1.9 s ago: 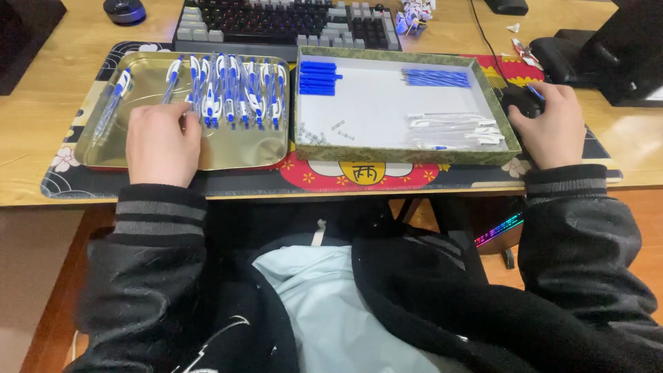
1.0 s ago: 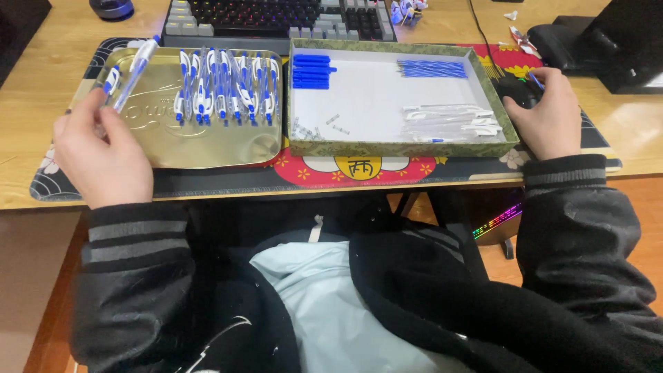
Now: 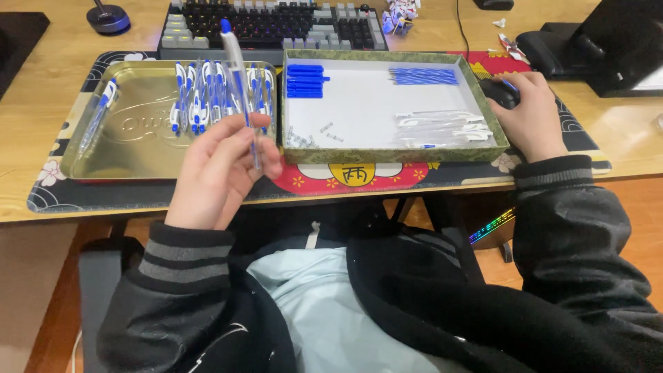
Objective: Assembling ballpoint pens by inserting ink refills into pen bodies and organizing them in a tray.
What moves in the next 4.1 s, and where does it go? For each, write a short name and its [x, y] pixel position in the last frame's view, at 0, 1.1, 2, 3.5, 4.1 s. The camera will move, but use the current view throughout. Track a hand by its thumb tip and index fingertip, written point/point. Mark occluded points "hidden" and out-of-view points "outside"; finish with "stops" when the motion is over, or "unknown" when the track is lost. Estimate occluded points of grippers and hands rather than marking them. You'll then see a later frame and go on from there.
black computer mouse: [499, 92] [498, 110] stops
blue ink refill: [511, 87] [536, 84] [358, 158] [358, 122] [385, 90]
clear pen with white clip: [241, 95] [251, 131] [301, 146] [316, 174] [322, 192]
blue pen plunger: [226, 27] [251, 83] [249, 106] [320, 140] [338, 130]
left hand: [250, 133]/[269, 124] [256, 131]/[257, 123] [285, 137]/[291, 132] [328, 175]/[322, 166] [332, 179]/[339, 174]
right hand: [485, 100]/[495, 80] [526, 77]/[518, 67] [323, 146]/[307, 144] [327, 146]/[321, 140] [355, 110]/[345, 118]

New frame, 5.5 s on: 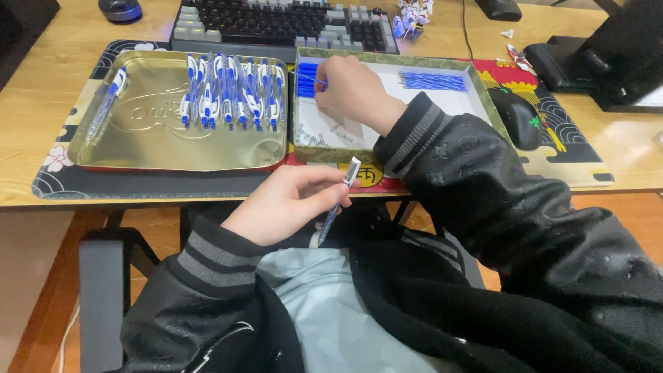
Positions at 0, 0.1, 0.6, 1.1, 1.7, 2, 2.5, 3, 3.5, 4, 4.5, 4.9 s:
black computer mouse: [518, 118] [518, 118] [518, 118] [510, 104] [512, 109] [517, 110] [519, 112] [517, 120] [524, 123] [534, 128] stops
blue ink refill: [311, 80] [321, 72] [519, 62] [512, 97] [522, 111] [527, 110] [530, 111] [535, 97] [479, 104] [386, 96] [416, 22] [409, 36]
clear pen with white clip: [338, 202] [338, 203] [341, 202] [341, 202] [337, 200] [336, 200] [336, 200] [330, 187] [335, 171] [355, 94] [394, 71] [386, 72]
blue ink refill: hidden hidden hidden hidden hidden hidden hidden hidden hidden [334, 129] [320, 122] [353, 149]
left hand: [344, 190]/[354, 195] [344, 189]/[353, 197] [348, 191]/[358, 193] [346, 188]/[358, 192] [342, 188]/[356, 185] [341, 187]/[354, 186] [341, 187]/[351, 192] [328, 166]/[335, 127] [298, 136]/[302, 121] [321, 157]/[332, 147] [323, 160]/[332, 157] [343, 183]/[356, 183]
right hand: [328, 93]/[323, 100] [322, 80]/[323, 91] [509, 62]/[520, 88] [491, 107]/[515, 82] [504, 118]/[520, 87] [513, 115]/[526, 96] [514, 115]/[530, 98] [531, 104]/[535, 89] [469, 112]/[447, 100] [347, 101]/[335, 99] [373, 23]/[358, 34] [357, 47]/[356, 55]

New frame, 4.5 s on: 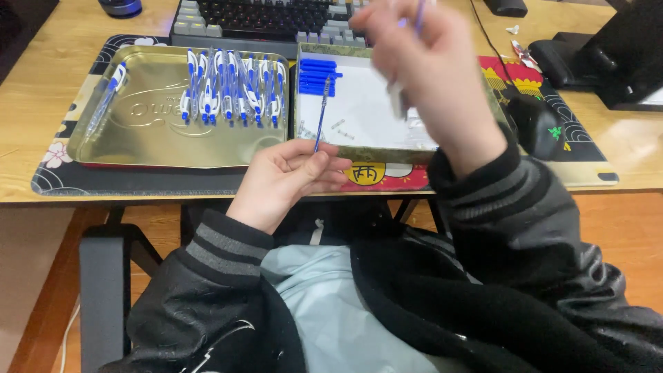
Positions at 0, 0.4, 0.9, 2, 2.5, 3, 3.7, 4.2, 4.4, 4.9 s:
blue ink refill: [420, 17] [413, 32] [325, 104] [331, 81] [425, 31] [424, 77] [444, 76] [481, 104] [489, 102] [493, 99]
clear pen with white clip: [397, 67] [389, 68] [320, 109] [328, 91] [424, 42] [430, 78] [444, 67] [457, 118] stops
blue ink refill: [321, 119] [355, 146] [354, 144] [301, 113] [400, 38] [422, 85] [424, 86] hidden hidden hidden
left hand: [325, 158]/[333, 155] [344, 181]/[357, 181] [345, 182]/[357, 179] [309, 136]/[335, 144] [320, 145]/[337, 136] [322, 147]/[337, 141] [321, 153]/[343, 156] [323, 155]/[342, 156] [319, 155]/[338, 155] [183, 74]/[192, 88]
right hand: [376, 18]/[360, 29] [359, 42]/[358, 51] [310, 135]/[312, 134] [302, 101]/[281, 112] [399, 50]/[404, 61] [440, 86]/[455, 97] [438, 80]/[461, 98] [462, 129]/[458, 125] [468, 126]/[465, 122] [468, 127]/[470, 124]

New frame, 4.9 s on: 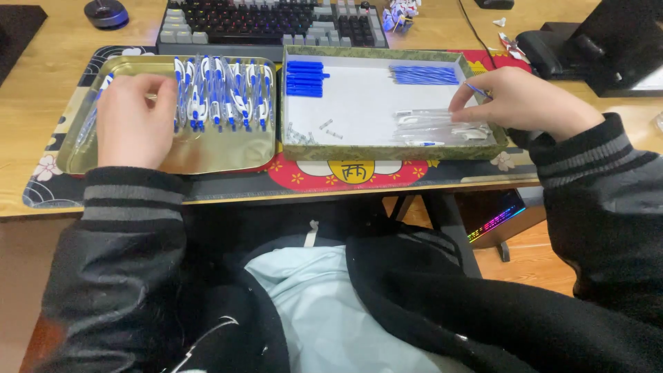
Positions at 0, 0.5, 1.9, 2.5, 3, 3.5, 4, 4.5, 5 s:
blue ink refill: [478, 91] [474, 95] [343, 129] [348, 136] [339, 131] [378, 109] [386, 105] [406, 81] [302, 93]
clear pen with white clip: [179, 87] [176, 82] [286, 143] [287, 141] [297, 149] [297, 164] [319, 186] [317, 192] [313, 192]
blue pen plunger: hidden hidden [250, 97] [244, 96] [269, 121] [311, 112] [347, 131] [352, 91] [295, 104]
left hand: [166, 80]/[177, 94] [175, 98]/[176, 95] [291, 134]/[271, 121] [288, 129]/[283, 114] [309, 149]/[303, 134] [315, 152]/[306, 138] [334, 173]/[341, 168] [330, 173]/[341, 169] [326, 171]/[338, 173]
right hand: [455, 119]/[457, 117] [449, 122]/[453, 120] [331, 128]/[304, 125] [331, 133]/[302, 131] [349, 112]/[310, 141] [366, 95]/[329, 89] [353, 117]/[336, 127] [362, 101]/[370, 92] [309, 104]/[305, 97]

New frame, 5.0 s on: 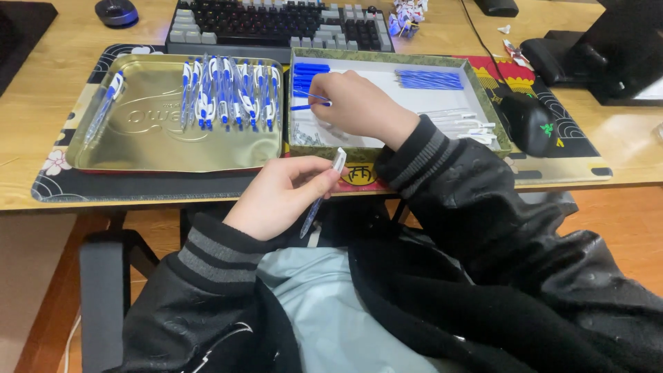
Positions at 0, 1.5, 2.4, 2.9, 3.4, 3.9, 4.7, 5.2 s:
blue ink refill: [311, 96] [298, 79] [376, 106] [365, 40] [359, 39] [350, 65] [305, 114] [310, 83]
clear pen with white clip: [322, 194] [321, 193] [316, 122] [333, 65] [358, 79] [337, 70] [303, 121] [310, 86]
blue ink refill: hidden hidden hidden [326, 127] [314, 108] [348, 132] [346, 125] [321, 107]
left hand: [335, 173]/[346, 175] [335, 172]/[337, 190] [278, 121]/[284, 110] [326, 162]/[334, 158] [320, 152]/[332, 153] [339, 179]/[352, 175] [337, 177]/[351, 174] [324, 156]/[342, 154]
right hand: [317, 107]/[313, 100] [316, 92]/[310, 98] [357, 131]/[335, 100] [327, 70]/[329, 76] [333, 54]/[318, 57] [320, 86]/[322, 95] [297, 138]/[297, 140] [293, 101]/[295, 114]

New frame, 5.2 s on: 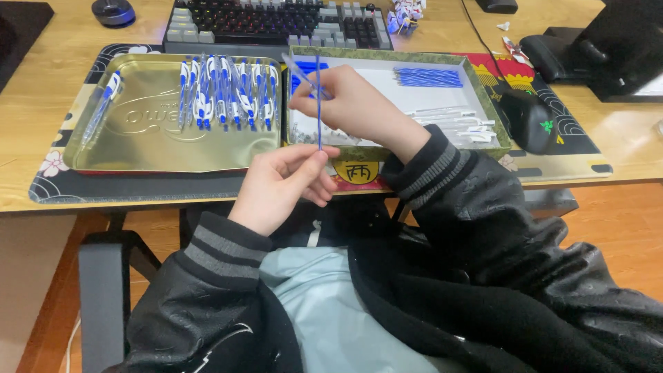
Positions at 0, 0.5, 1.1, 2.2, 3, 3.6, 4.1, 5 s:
black computer mouse: [529, 121] [529, 121] hidden hidden hidden [517, 106] [533, 106] [547, 113]
blue ink refill: [309, 82] [351, 73] [419, 75] [431, 78] [454, 106] [508, 94] [546, 91] [559, 99]
clear pen with white clip: [309, 85] [357, 94] [420, 79] [433, 80] [448, 138] hidden hidden hidden
blue ink refill: [319, 106] [310, 91] [410, 95] [419, 85] hidden hidden hidden hidden
left hand: [323, 155]/[341, 153] [313, 145]/[324, 129] [316, 149]/[330, 146] [317, 154]/[333, 151] [319, 155]/[333, 154] [320, 156]/[335, 156] [319, 155]/[337, 157] [139, 76]/[148, 77]
right hand: [292, 100]/[294, 113] [314, 100]/[307, 111] [423, 96]/[433, 93] [432, 89]/[438, 79] [438, 139]/[437, 133] [508, 95]/[506, 82] [526, 110]/[544, 92] [537, 118]/[559, 106]

